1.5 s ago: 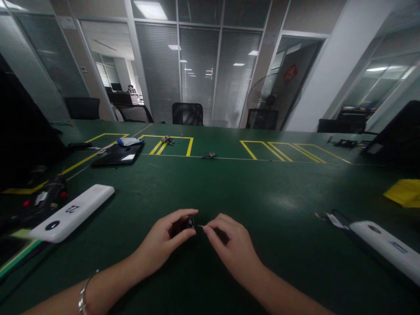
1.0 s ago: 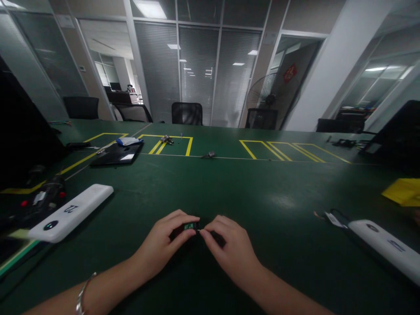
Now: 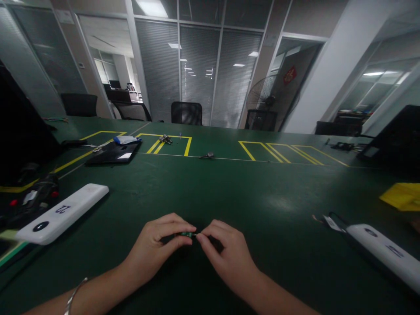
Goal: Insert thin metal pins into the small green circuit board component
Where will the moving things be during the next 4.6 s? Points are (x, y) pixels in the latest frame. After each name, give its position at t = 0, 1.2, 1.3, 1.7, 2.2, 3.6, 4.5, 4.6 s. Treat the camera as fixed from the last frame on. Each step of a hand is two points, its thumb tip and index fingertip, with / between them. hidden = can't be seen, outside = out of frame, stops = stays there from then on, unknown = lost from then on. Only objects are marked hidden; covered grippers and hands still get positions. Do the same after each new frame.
small dark-handled screwdriver: (211, 240) (216, 236) (217, 235) (212, 231) (208, 238) (213, 245) (215, 236) (216, 235)
small green circuit board: (187, 234) hidden hidden (203, 251) (202, 251) (194, 238) (188, 227) (188, 226)
small black plastic housing: (187, 234) (192, 253) (193, 254) (188, 257) (183, 232) (194, 233) (192, 227) (190, 225)
left hand: (190, 240)/(199, 232) (196, 262)/(205, 266) (197, 264)/(208, 266) (201, 297)/(196, 251) (189, 243)/(193, 224) (195, 241)/(202, 223) (188, 230)/(197, 215) (188, 230)/(197, 215)
right hand: (200, 235)/(198, 245) (206, 227)/(203, 240) (206, 228)/(203, 240) (208, 234)/(201, 230) (205, 260)/(200, 241) (196, 252)/(191, 236) (200, 239)/(198, 226) (201, 236)/(199, 226)

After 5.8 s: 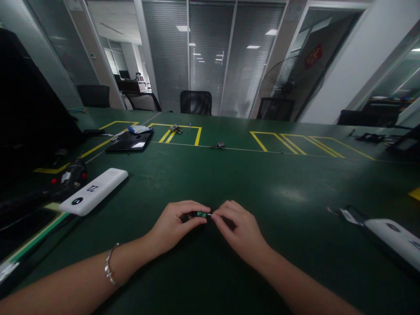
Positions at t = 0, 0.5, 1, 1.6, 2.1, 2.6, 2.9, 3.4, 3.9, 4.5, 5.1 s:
small dark-handled screwdriver: (225, 220) (226, 218) (227, 217) (225, 218) (226, 219) (226, 220) (226, 220) (230, 213) (227, 215) (218, 224) (230, 216)
small green circuit board: (201, 214) (199, 209) (198, 206) (202, 210) (202, 210) (201, 213) (202, 214) hidden hidden hidden (218, 211)
small black plastic housing: (200, 214) (199, 209) (197, 201) (201, 209) (200, 210) (201, 213) (200, 213) (200, 214) (203, 226) (199, 225) (203, 211)
left hand: (206, 220)/(213, 211) (203, 215)/(209, 208) (200, 210)/(203, 200) (200, 212)/(212, 204) (203, 216)/(212, 208) (204, 215)/(211, 210) (205, 217)/(212, 210) (202, 213)/(210, 213) (204, 221)/(210, 230) (209, 241)/(204, 222) (206, 224)/(208, 205)
right hand: (216, 216)/(211, 220) (216, 214)/(211, 218) (219, 212)/(214, 218) (217, 214)/(213, 218) (217, 215)/(212, 218) (216, 215)/(212, 220) (216, 215)/(211, 220) (221, 208)/(216, 215) (219, 210)/(215, 218) (216, 233)/(213, 227) (218, 217)/(225, 219)

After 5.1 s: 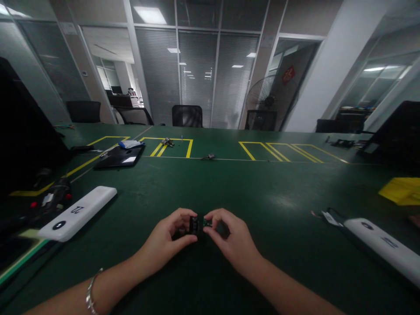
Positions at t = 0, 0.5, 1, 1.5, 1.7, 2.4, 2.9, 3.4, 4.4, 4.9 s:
small dark-handled screwdriver: (219, 227) (217, 238) (215, 244) (218, 242) (221, 235) (216, 228) (215, 232) (215, 235) (216, 227) (215, 228)
small green circuit board: (208, 224) (201, 233) (198, 236) (194, 231) (193, 230) (188, 225) (190, 226) (192, 233) (191, 229) (191, 227)
small black plastic housing: (194, 225) (195, 232) (195, 235) (195, 229) (195, 229) (188, 224) (189, 226) (190, 232) (189, 222) (192, 223)
left hand: (196, 238)/(198, 218) (201, 248)/(201, 228) (200, 250)/(203, 231) (198, 236)/(204, 227) (196, 233)/(202, 223) (193, 229)/(202, 216) (194, 232)/(199, 224) (197, 239)/(202, 229) (195, 227)/(193, 215) (194, 231)/(199, 226)
right hand: (209, 229)/(215, 231) (206, 240)/(206, 239) (203, 243)/(200, 241) (199, 245)/(198, 232) (204, 234)/(203, 224) (207, 224)/(205, 231) (205, 228)/(204, 236) (204, 231)/(204, 238) (208, 224)/(206, 231) (208, 223)/(205, 230)

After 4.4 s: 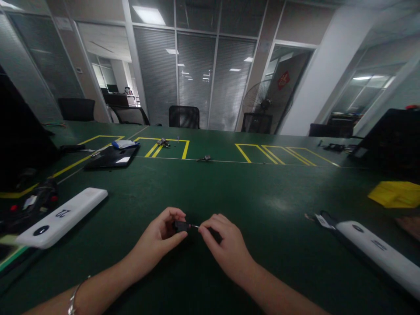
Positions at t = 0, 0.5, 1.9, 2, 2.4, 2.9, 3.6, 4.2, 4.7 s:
small green circuit board: (184, 234) (183, 231) (185, 231) (187, 231) (184, 229) (185, 231) (185, 233) (177, 225) (188, 231)
left hand: (187, 232)/(186, 219) (187, 236)/(192, 230) (184, 229)/(195, 223) (184, 229)/(193, 224) (186, 233)/(194, 225) (188, 236)/(194, 228) (188, 238)/(196, 229) (183, 228)/(181, 219) (187, 234)/(196, 223)

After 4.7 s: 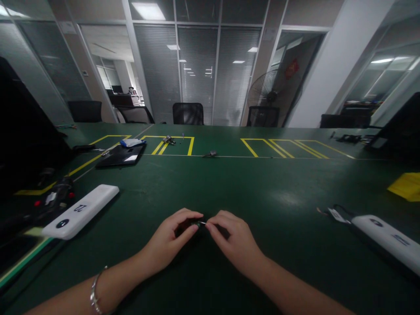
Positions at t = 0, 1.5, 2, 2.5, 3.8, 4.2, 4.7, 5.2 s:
small dark-handled screwdriver: (219, 229) (220, 224) (220, 225) (215, 231) (221, 230) (221, 228) (223, 223) (227, 226)
small green circuit board: (197, 224) (192, 222) (200, 233) (207, 246) hidden hidden hidden hidden
small black plastic housing: (196, 222) (192, 221) (195, 239) (190, 238) (193, 228) (199, 228) (201, 222) (199, 222)
left hand: (197, 228)/(205, 217) (195, 227)/(198, 220) (201, 240)/(209, 238) (205, 256)/(197, 235) (202, 242)/(191, 222) (198, 226)/(195, 225) (201, 231)/(204, 213) (201, 231)/(199, 227)
right hand: (209, 225)/(205, 229) (211, 220)/(207, 226) (211, 221)/(207, 228) (214, 239)/(203, 234) (213, 228)/(207, 227) (214, 227)/(210, 227) (217, 223)/(212, 217) (220, 221)/(213, 212)

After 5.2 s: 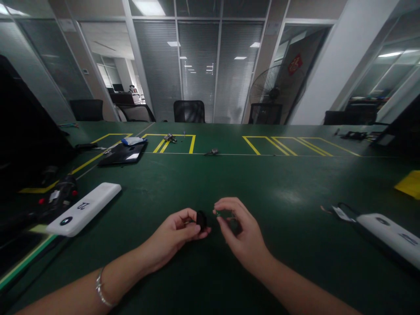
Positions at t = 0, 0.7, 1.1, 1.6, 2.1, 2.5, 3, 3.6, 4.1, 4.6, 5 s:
small dark-handled screwdriver: (230, 224) (232, 229) (227, 231) (225, 236) (222, 218) (221, 221) (221, 225) (219, 224) (217, 228) (219, 226) (221, 224)
small green circuit board: hidden (208, 223) (206, 226) (201, 229) (202, 228) (202, 222) (197, 216) hidden hidden (200, 229) (200, 222)
small black plastic housing: (201, 220) (202, 223) (202, 225) (203, 230) (205, 227) (204, 220) (199, 217) (202, 222) (202, 227) (202, 226) (203, 220)
left hand: (203, 229)/(201, 225) (206, 231)/(203, 222) (207, 234)/(206, 220) (208, 233)/(207, 223) (206, 233)/(210, 221) (203, 227)/(209, 215) (196, 216)/(203, 212) (204, 231)/(205, 220) (205, 241)/(201, 226) (204, 232)/(207, 223) (203, 227)/(208, 218)
right hand: (222, 219)/(215, 211) (212, 231)/(208, 219) (209, 234)/(205, 221) (207, 240)/(200, 228) (214, 220)/(211, 208) (213, 220)/(204, 214) (212, 222)/(207, 227) (211, 227)/(208, 223) (210, 232)/(208, 232) (212, 230)/(207, 229) (213, 223)/(208, 225)

